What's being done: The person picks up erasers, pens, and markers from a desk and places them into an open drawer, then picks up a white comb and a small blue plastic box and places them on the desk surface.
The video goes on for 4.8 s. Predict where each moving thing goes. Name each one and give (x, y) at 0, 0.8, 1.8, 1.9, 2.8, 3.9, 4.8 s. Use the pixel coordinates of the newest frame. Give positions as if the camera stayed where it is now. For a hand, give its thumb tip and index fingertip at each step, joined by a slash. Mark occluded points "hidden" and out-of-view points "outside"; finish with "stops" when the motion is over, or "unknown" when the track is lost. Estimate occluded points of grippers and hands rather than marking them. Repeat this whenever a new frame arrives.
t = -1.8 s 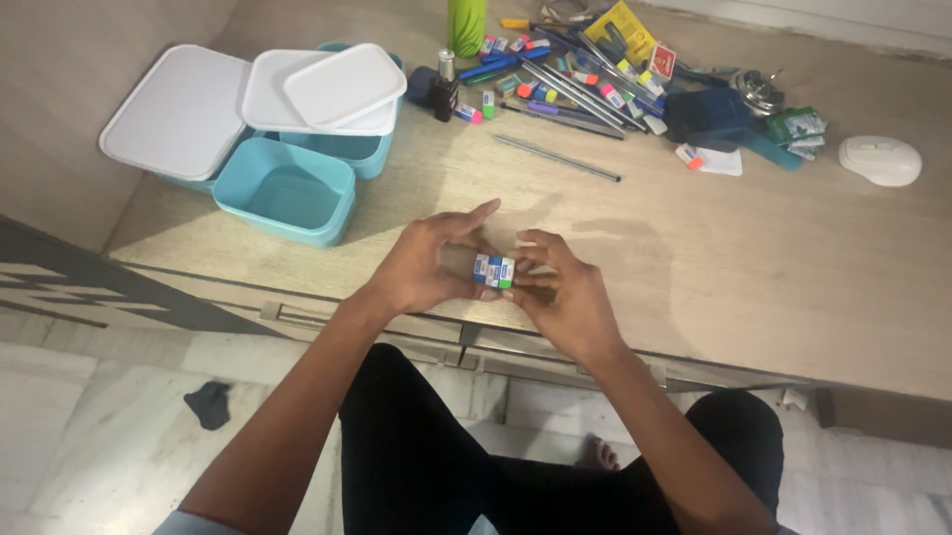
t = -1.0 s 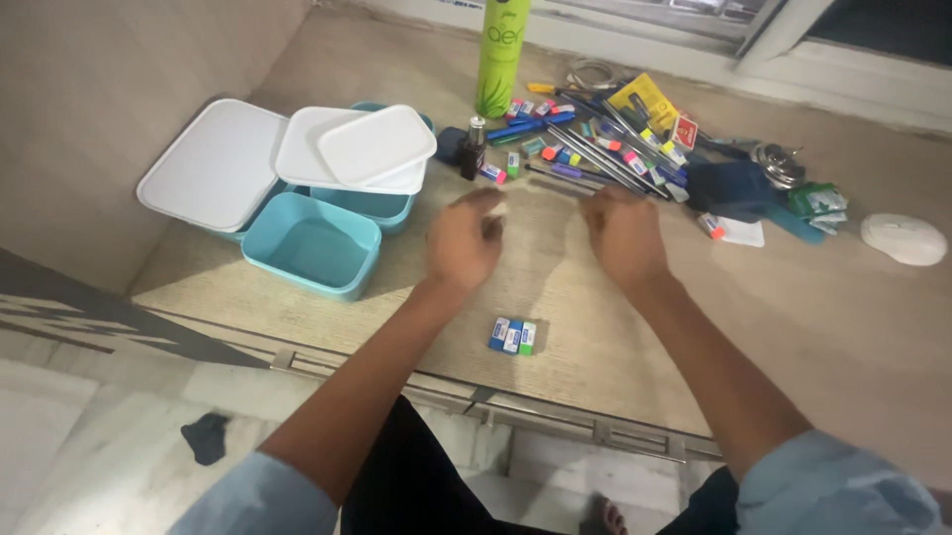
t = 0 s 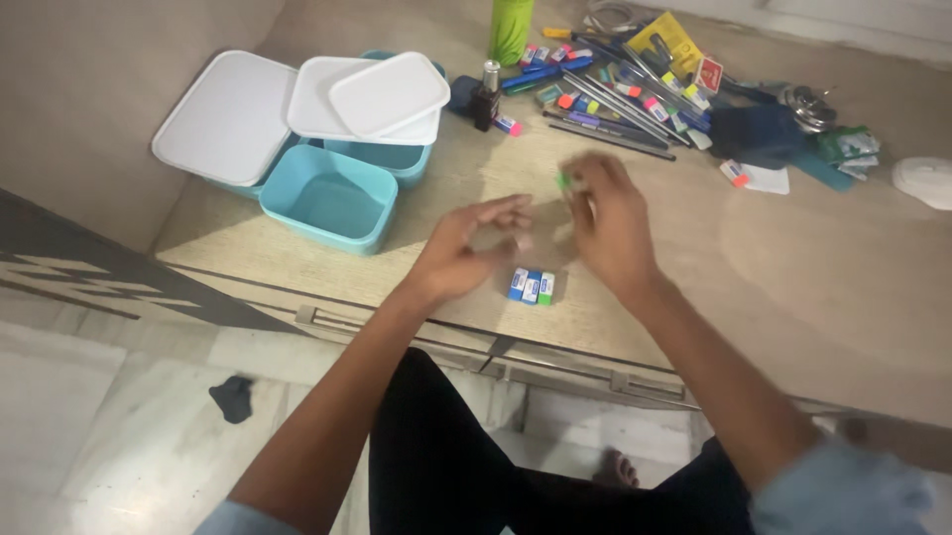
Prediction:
green eraser in sleeve: (568, 183) (551, 297) stops
pink eraser in sleeve: (509, 125) (509, 125) (509, 125) (509, 125) (509, 125) (564, 307) (560, 304)
left hand: (517, 255)/(527, 196) (525, 319)/(535, 238) (524, 321)/(540, 240) (525, 321)/(541, 240) (506, 164)/(509, 152) (519, 324)/(532, 246) (523, 326)/(540, 253)
right hand: (576, 198)/(568, 170) (556, 317)/(570, 254) (552, 319)/(571, 260) (551, 317)/(572, 259) (532, 153)/(530, 122) (564, 325)/(566, 286) (557, 324)/(554, 286)

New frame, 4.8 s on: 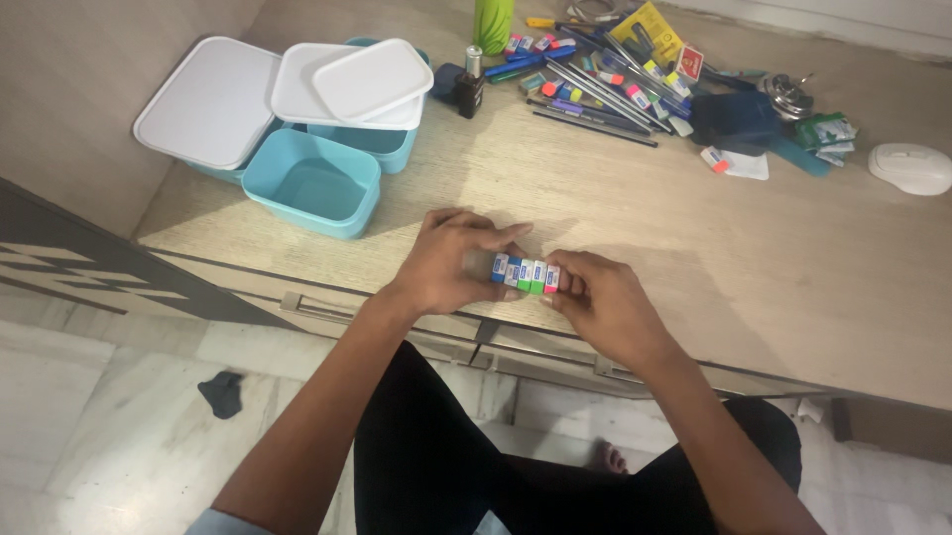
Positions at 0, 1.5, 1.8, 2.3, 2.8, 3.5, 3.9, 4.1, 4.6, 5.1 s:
orange eraser in sleeve: (714, 159) (720, 148) (723, 151) (729, 157) (644, 188) (509, 264) stops
left hand: (515, 304)/(531, 232) (611, 156)/(617, 152) (679, 167)/(693, 151) (689, 170)/(712, 144) (619, 200)/(628, 173) (502, 308)/(495, 252) (501, 307)/(493, 256) (501, 306)/(493, 256) (493, 302)/(498, 250) (501, 308)/(498, 251)
right hand: (549, 301)/(546, 264) (711, 162)/(707, 149) (728, 169)/(722, 152) (715, 178)/(715, 144) (625, 212)/(630, 169) (509, 287)/(515, 245) (501, 287)/(508, 247) (497, 288)/(507, 248) (496, 302)/(510, 243) (500, 288)/(509, 245)

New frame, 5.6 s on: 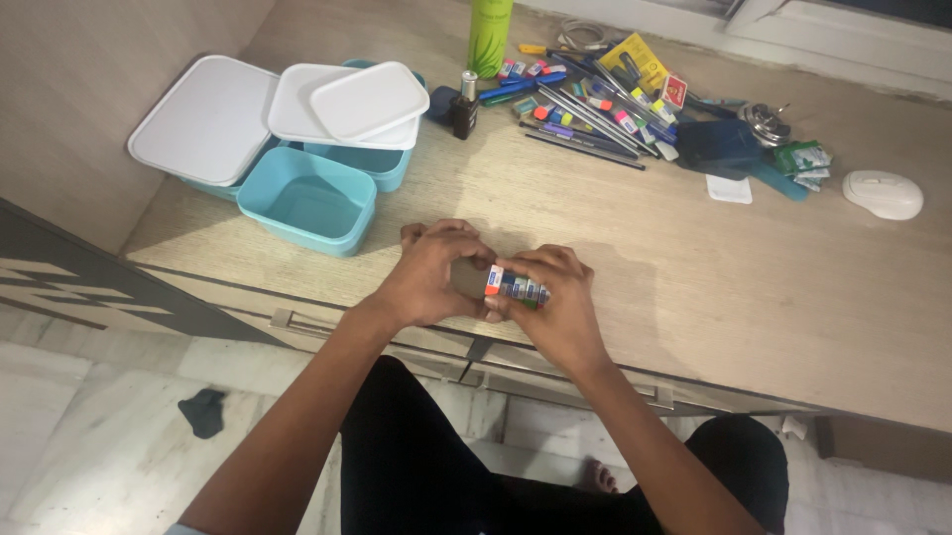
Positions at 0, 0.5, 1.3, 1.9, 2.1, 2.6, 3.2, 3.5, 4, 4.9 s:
orange eraser in sleeve: (547, 113) (547, 113) (547, 113) (547, 113) (547, 113) (541, 118) (546, 121) (556, 188) (520, 282) (510, 289)
left hand: (490, 324)/(489, 268) (490, 323)/(492, 268) (537, 147)/(540, 138) (526, 116)/(537, 96) (528, 127)/(539, 104) (518, 167)/(517, 130) (527, 170)/(520, 125) (502, 292)/(524, 184) (499, 327)/(509, 219) (502, 328)/(504, 217)
right hand: (488, 307)/(498, 266) (492, 312)/(504, 256) (603, 144)/(592, 132) (570, 122)/(547, 109) (556, 120)/(545, 110) (556, 115)/(542, 109) (547, 129)/(548, 99) (550, 219)/(555, 169) (516, 304)/(520, 265) (499, 312)/(510, 259)

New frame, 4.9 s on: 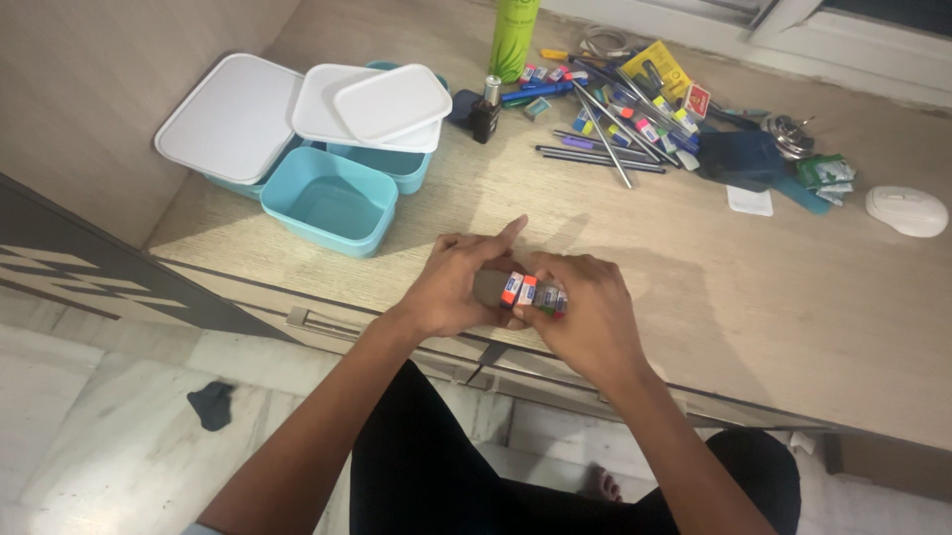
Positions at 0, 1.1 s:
right hand: (517, 313)/(529, 261) (557, 325)/(566, 277)

